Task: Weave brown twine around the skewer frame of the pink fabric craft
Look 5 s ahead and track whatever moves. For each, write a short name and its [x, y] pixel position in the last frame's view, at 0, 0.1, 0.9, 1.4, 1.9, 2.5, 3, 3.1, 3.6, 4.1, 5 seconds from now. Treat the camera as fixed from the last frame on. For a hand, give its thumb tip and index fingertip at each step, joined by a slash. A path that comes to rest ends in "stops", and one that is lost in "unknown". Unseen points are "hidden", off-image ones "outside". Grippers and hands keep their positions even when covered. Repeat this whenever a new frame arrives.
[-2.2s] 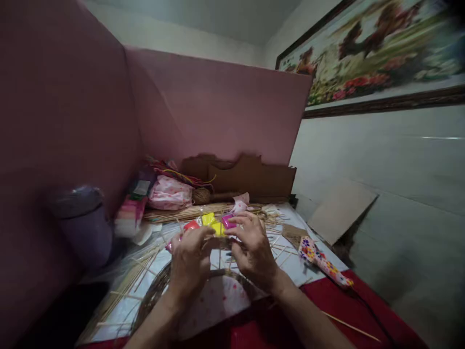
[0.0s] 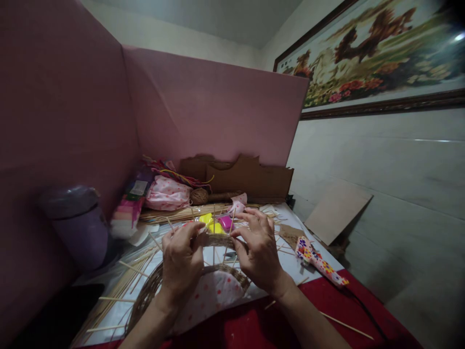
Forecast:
fan-shaped skewer craft with pink fabric and twine: [206, 274] [206, 274] [197, 232] [233, 224] [246, 217] [265, 206] [268, 205] [268, 205] [265, 208] [263, 208] [260, 209]
left hand: [202, 235]/[206, 227] [202, 235]/[206, 227] [181, 196]/[178, 190] [215, 200]/[211, 185] [171, 208]/[166, 205] [205, 240]/[212, 248] [206, 249]/[207, 244] [207, 250]/[208, 246] [210, 258]/[214, 265] [210, 252]/[212, 252] [202, 248]/[204, 252]
right hand: [237, 237]/[232, 237] [237, 237]/[232, 237] [253, 230]/[254, 230] [235, 233]/[234, 228] [253, 221]/[252, 220] [269, 211]/[268, 211] [271, 211]/[272, 209] [272, 211]/[272, 209] [270, 212]/[270, 209] [270, 213]/[269, 210] [267, 215]/[260, 214]

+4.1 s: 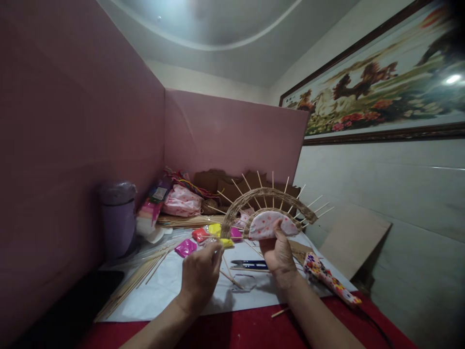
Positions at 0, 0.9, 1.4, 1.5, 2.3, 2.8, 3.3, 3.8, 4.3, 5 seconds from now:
fan-shaped skewer craft with pink fabric and twine: [270, 213] [267, 214] [265, 215] [267, 217] [271, 217] [270, 217] [264, 217] [264, 218] [263, 217] [260, 218]
left hand: [221, 249]/[222, 251] [214, 245]/[214, 251] [214, 245]/[214, 252] [216, 246]/[216, 253] [223, 253]/[226, 259] [215, 243]/[213, 246] [224, 248]/[223, 248] [224, 244]/[222, 245] [217, 240]/[215, 244] [214, 240]/[206, 243]
right hand: [276, 218]/[276, 217] [274, 219]/[268, 220] [267, 220]/[264, 223] [260, 223]/[258, 225] [238, 238]/[232, 238] [241, 237]/[235, 235] [244, 240]/[239, 235] [240, 243]/[230, 238] [242, 242]/[233, 235] [240, 243]/[232, 240]

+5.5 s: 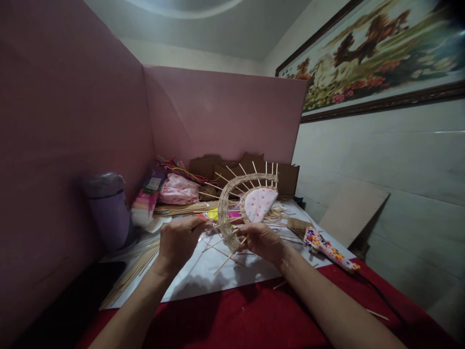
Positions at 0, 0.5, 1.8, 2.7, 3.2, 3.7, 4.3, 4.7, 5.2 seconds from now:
fan-shaped skewer craft with pink fabric and twine: [249, 200] [245, 203] [243, 203] [236, 208] stops
left hand: [208, 223]/[208, 223] [218, 226]/[216, 228] [201, 214]/[198, 217] [202, 220]/[200, 223] [198, 219]/[201, 218] [209, 222]/[207, 222] [210, 222]/[211, 219] [208, 218]/[207, 217] [208, 215]/[208, 223]
right hand: [239, 231]/[228, 227] [243, 233]/[230, 228] [246, 234]/[231, 231] [242, 245]/[229, 241] [258, 238]/[243, 236] [259, 239]/[245, 237] [254, 243]/[239, 239] [249, 240]/[235, 237] [240, 239]/[225, 237]

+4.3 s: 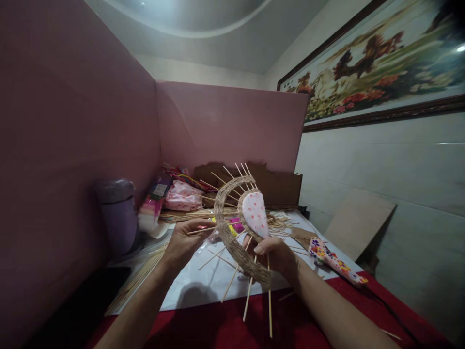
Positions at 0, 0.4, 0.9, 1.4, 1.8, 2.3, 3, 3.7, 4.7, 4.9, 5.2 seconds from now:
left hand: [216, 229]/[216, 226] [214, 225]/[213, 224] [214, 222]/[213, 230] [209, 221]/[208, 230] [207, 221]/[208, 228] [206, 221]/[205, 228] stops
right hand: [259, 252]/[243, 247] [254, 249]/[240, 245] [244, 247]/[230, 245] [239, 251]/[226, 247] [238, 249]/[226, 245] [236, 243]/[225, 237] [236, 244]/[223, 238] [238, 244]/[224, 239] [240, 240]/[228, 247] [242, 236]/[226, 239] [244, 234]/[230, 243]

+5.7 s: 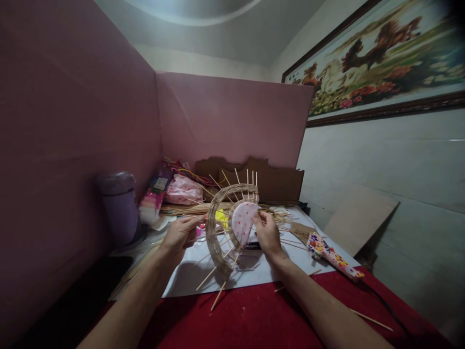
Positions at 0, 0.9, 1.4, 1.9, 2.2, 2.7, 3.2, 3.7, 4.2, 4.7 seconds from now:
fan-shaped skewer craft with pink fabric and twine: [232, 223] [242, 239] stops
left hand: [207, 216]/[204, 223] [224, 232]/[221, 238] [227, 238]/[223, 241] [222, 236]/[221, 239] [228, 239]/[221, 246] [222, 238]/[212, 243] [221, 237]/[212, 244] [201, 226]/[206, 218] [199, 223]/[199, 216] unknown
right hand: [254, 211]/[255, 213] [236, 240]/[231, 242] [236, 242]/[232, 244] [235, 242]/[230, 244] [236, 244]/[231, 246] [236, 243]/[230, 245] [236, 245]/[233, 248] stops

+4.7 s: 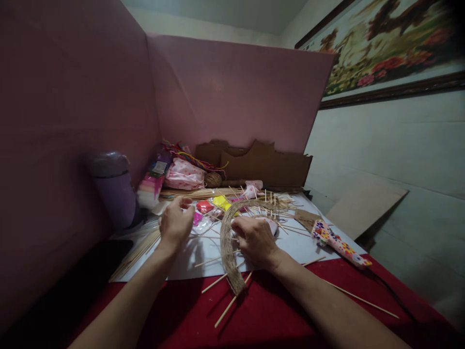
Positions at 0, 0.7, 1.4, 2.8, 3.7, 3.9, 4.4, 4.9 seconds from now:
fan-shaped skewer craft with pink fabric and twine: [242, 228] [249, 230] [253, 233] [254, 234] [246, 230] [244, 230] [244, 229] [246, 232]
floral-patterned hot glue gun: [337, 243] [337, 243] [337, 243] [337, 243] [335, 233] [331, 230] [357, 210] [303, 215]
right hand: [239, 229]/[236, 233] [240, 226]/[236, 229] [237, 229]/[235, 234] [234, 229]/[231, 232] [334, 244]/[330, 234] [333, 241]/[329, 233] [353, 218]/[346, 221] [303, 226]/[310, 289]

